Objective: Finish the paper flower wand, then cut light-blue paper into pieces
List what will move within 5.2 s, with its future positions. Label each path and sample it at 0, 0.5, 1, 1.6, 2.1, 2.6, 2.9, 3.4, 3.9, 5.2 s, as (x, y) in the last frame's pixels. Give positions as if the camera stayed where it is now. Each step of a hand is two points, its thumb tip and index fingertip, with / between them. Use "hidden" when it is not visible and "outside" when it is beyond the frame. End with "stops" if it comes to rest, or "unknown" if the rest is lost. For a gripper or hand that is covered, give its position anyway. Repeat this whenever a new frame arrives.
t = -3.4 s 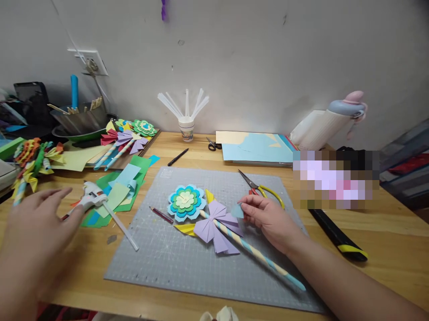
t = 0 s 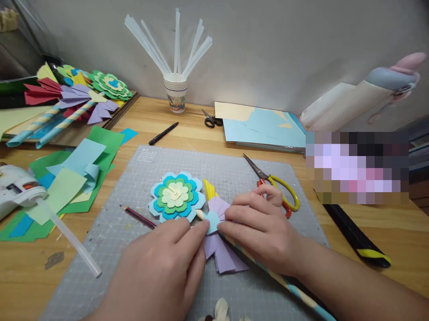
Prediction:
blue paper flower wand with purple bow: (217, 235) (217, 235) (217, 235) (218, 230) (227, 159) (228, 165) (229, 165) (228, 166) (227, 166) (240, 161)
small light-blue paper heart: (212, 222) (212, 220) (214, 221) (208, 221) (248, 128) (239, 146) (240, 147) (240, 148) (238, 148) (253, 147)
left hand: (202, 245)/(210, 230) (199, 245)/(216, 223) (192, 236)/(217, 222) (177, 210)/(190, 202) unknown
right hand: (228, 227)/(221, 229) (229, 227)/(220, 231) (239, 223)/(250, 236) (248, 263)/(256, 275) (240, 215)/(231, 218) (246, 228)/(233, 226) (248, 227)/(233, 224) (247, 231)/(233, 225) (247, 233)/(234, 229) (258, 231)/(240, 227)

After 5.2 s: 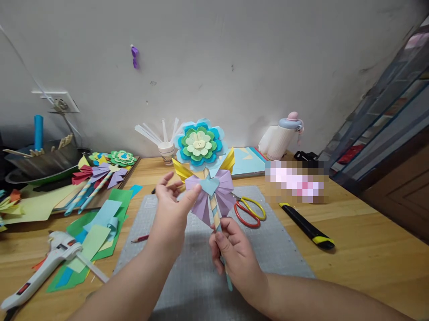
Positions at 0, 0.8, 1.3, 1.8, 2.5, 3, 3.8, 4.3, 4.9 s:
blue paper flower wand with purple bow: (210, 193) (207, 196) (208, 197) (209, 194) (203, 198) (203, 197) (203, 197) (207, 192) (206, 189)
left hand: (196, 183)/(173, 172) (210, 189)/(212, 191) (210, 189)/(211, 191) (200, 182)/(210, 186) (206, 188)/(208, 189) (204, 186)/(209, 191) (205, 187)/(206, 190) (184, 181)/(197, 184) (168, 185)/(176, 181)
right hand: (217, 230)/(214, 233) (212, 236)/(209, 236) (211, 239)/(207, 236) (213, 229)/(211, 231) (207, 233)/(206, 232) (208, 231)/(207, 232) (208, 231)/(206, 232) (215, 221)/(209, 228) (215, 213)/(209, 216)

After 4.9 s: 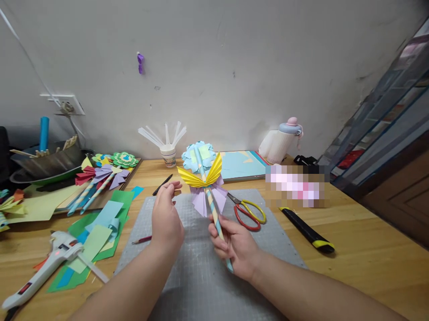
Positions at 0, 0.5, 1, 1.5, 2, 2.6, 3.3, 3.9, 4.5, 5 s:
blue paper flower wand with purple bow: (207, 191) (206, 189) (212, 181) (201, 189) (197, 190) (211, 185) (208, 189) (208, 189) (206, 186) (201, 189)
small light-blue paper heart: hidden hidden (213, 174) (200, 181) (197, 184) (211, 182) (209, 192) (208, 193) (206, 180) (199, 183)
left hand: (170, 186)/(178, 183) (161, 181)/(167, 178) (165, 181)/(168, 179) (199, 182)/(201, 180) (200, 183)/(203, 184) (189, 182)/(185, 183) (195, 187)/(195, 192) (194, 188)/(197, 194) (195, 187)/(179, 172) (198, 190)/(201, 180)
right hand: (216, 215)/(210, 218) (215, 213)/(208, 217) (214, 217)/(214, 223) (209, 223)/(202, 235) (206, 231)/(199, 242) (213, 222)/(206, 231) (213, 227)/(206, 235) (213, 228)/(205, 236) (212, 224)/(205, 235) (209, 227)/(204, 239)

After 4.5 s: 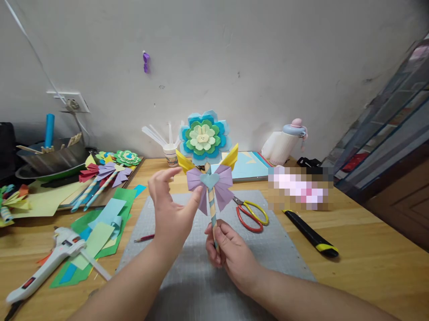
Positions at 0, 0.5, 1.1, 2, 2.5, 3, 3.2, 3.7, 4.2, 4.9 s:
blue paper flower wand with purple bow: (210, 185) (204, 189) (204, 189) (203, 189) (203, 189) (204, 189) (204, 189) (204, 190) (201, 191) (206, 190)
small light-blue paper heart: (210, 180) (203, 183) (202, 183) (202, 183) (202, 183) (203, 183) (203, 183) (204, 182) (201, 183) (205, 185)
left hand: (199, 186)/(183, 171) (202, 189)/(205, 179) (201, 189)/(202, 180) (200, 188)/(202, 180) (201, 189)/(202, 179) (201, 189)/(203, 180) (202, 189)/(200, 173) (206, 184)/(208, 184) (204, 183)/(206, 184) (185, 177)/(168, 166)
right hand: (215, 225)/(208, 235) (213, 228)/(206, 239) (212, 228)/(206, 239) (212, 228)/(206, 239) (213, 228)/(206, 239) (212, 228)/(206, 239) (213, 228)/(206, 239) (213, 229)/(204, 239) (210, 232)/(202, 243) (213, 229)/(204, 239)

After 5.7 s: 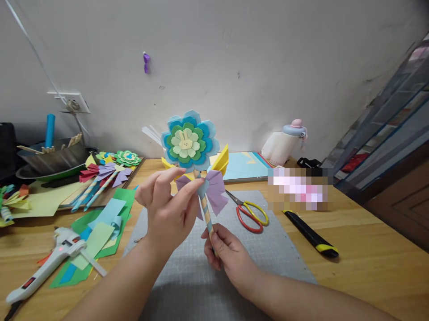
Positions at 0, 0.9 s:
left hand: (191, 193)/(203, 182) (193, 181)/(188, 183)
right hand: (212, 232)/(204, 241) (212, 222)/(205, 231)

